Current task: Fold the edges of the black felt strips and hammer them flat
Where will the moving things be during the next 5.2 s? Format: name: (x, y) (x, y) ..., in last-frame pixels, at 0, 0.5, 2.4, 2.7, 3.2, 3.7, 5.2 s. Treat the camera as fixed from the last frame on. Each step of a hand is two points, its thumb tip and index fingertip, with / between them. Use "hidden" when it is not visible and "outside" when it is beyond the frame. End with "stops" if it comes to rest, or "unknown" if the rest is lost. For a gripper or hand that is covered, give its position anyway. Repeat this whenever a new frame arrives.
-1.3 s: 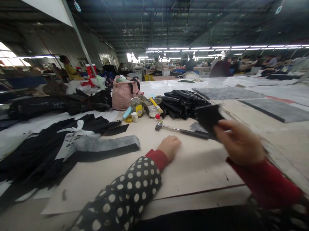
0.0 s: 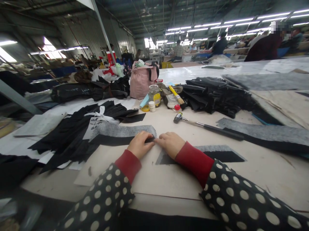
narrow black felt strip: hidden hidden (53, 109) (145, 164) (206, 142) (201, 154) (196, 157)
left hand: (153, 142)/(153, 139) (153, 139)/(156, 141) (59, 122)/(59, 108) (182, 184)/(187, 175) (164, 147)/(167, 138) (163, 154)/(165, 143) (163, 155)/(168, 148)
right hand: (161, 145)/(155, 142) (160, 143)/(156, 142) (141, 139)/(135, 146) (166, 170)/(166, 168) (233, 141)/(244, 150) (227, 153)/(227, 151) (224, 155)/(224, 154)

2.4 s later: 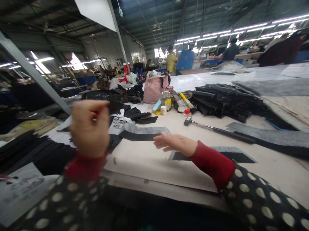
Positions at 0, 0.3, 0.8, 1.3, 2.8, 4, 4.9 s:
narrow black felt strip: (112, 107) (162, 155) (215, 140) (211, 152) (206, 154) (205, 156) (200, 154)
left hand: (114, 115)/(114, 107) (193, 170)/(198, 164) (177, 142)/(179, 136) (175, 150)/(177, 141) (176, 151)/(180, 146) (171, 150)/(179, 152) (245, 169)/(253, 171)
right hand: (160, 132)/(153, 140) (180, 159)/(179, 160) (241, 140)/(251, 149) (236, 152)/(237, 152) (233, 154)/(233, 154) (244, 163)/(239, 162) (278, 185)/(266, 181)

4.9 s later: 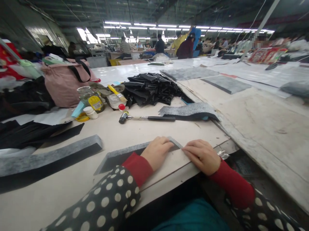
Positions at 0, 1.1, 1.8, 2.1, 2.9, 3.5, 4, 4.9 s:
left hand: (170, 149)/(175, 147) (169, 149)/(175, 145) (168, 148)/(173, 145) (167, 148)/(170, 146) (171, 150)/(179, 141) (173, 152)/(179, 147) (173, 153)/(178, 147) (164, 144)/(164, 138)
right hand: (187, 151)/(183, 150) (180, 139)/(177, 141) (179, 145)/(173, 143) (179, 145)/(172, 144) (183, 148)/(179, 147) (186, 153)/(179, 150) (176, 143)/(168, 140) (177, 145)/(173, 142)

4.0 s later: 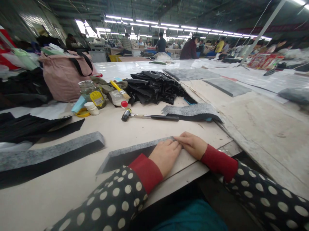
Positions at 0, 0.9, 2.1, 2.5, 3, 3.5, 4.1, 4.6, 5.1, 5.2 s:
black felt strip with grey glued border: (139, 147) (139, 145) (145, 140) (145, 140) (145, 140) (145, 140) (145, 140) (168, 136) stops
narrow black felt strip: (137, 153) (136, 150) (140, 145) (140, 145) (141, 144) (140, 145) (140, 145) (168, 142) stops
left hand: (178, 153)/(182, 147) (169, 143)/(168, 137) (170, 134)/(172, 133) (168, 134)/(173, 134) (169, 137)/(173, 137) (171, 137)/(173, 136) (171, 138)/(173, 137) (167, 136)/(169, 130) (164, 136)/(166, 134) (164, 136)/(165, 134)
right hand: (180, 142)/(172, 139) (181, 145)/(176, 142) (179, 133)/(175, 131) (179, 134)/(176, 133) (180, 136)/(176, 137) (184, 133)/(178, 129) (183, 134)/(179, 136) (182, 134)/(179, 136) (176, 134)/(168, 131) (175, 134)/(167, 133)

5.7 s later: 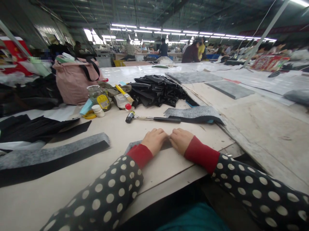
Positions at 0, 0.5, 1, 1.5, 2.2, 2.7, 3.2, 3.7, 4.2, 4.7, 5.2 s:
black felt strip with grey glued border: (167, 141) (161, 140) (158, 141) (155, 142) (151, 142) (167, 139) (171, 139) (161, 146) (171, 178) (168, 173) (170, 173)
narrow black felt strip: (166, 146) (161, 145) (157, 147) (155, 147) (150, 149) (148, 150) (148, 150) (161, 152) (165, 182) (162, 178) (165, 179)
left hand: (165, 138)/(167, 138) (156, 139)/(161, 138) (153, 140)/(158, 138) (147, 142)/(152, 141) (134, 146)/(140, 142) (132, 145)/(141, 146) (138, 147)/(142, 145) (134, 149)/(137, 136) (138, 146)/(140, 137) (131, 143)/(136, 141) (131, 144)/(137, 144)
right hand: (170, 140)/(172, 140) (169, 139)/(163, 137) (160, 141)/(164, 141) (161, 142)/(155, 142) (155, 144)/(146, 141) (150, 145)/(147, 147) (150, 144)/(151, 146) (171, 154)/(164, 146) (142, 146)/(139, 141) (143, 144)/(138, 141) (142, 144)/(138, 143)

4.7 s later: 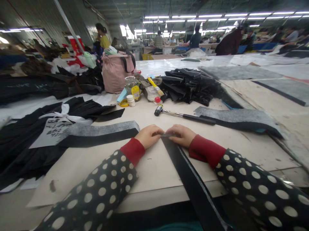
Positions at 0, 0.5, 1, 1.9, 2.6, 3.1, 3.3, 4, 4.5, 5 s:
black felt strip with grey glued border: (196, 175) (199, 177) (200, 178) (199, 179) (198, 182) (206, 154) (199, 155) (185, 151) (182, 150) (175, 147)
narrow black felt strip: (190, 178) (192, 180) (193, 181) (192, 182) (192, 186) (203, 159) (196, 159) (182, 153) (178, 150) (171, 148)
left hand: (160, 136)/(164, 135) (159, 137)/(165, 138) (158, 131)/(166, 129) (165, 139)/(171, 138) (171, 141)/(172, 136) (168, 137)/(168, 139) (168, 137)/(168, 138) (163, 137)/(165, 136) (163, 135)/(166, 136) (161, 140)/(165, 141)
right hand: (171, 139)/(165, 135) (170, 139)/(165, 137) (167, 140)/(167, 140) (179, 137)/(172, 137) (177, 153)/(180, 144) (178, 140)/(176, 137) (170, 135)/(170, 136) (174, 141)/(169, 138) (174, 141)/(168, 138) (172, 142)/(170, 143)

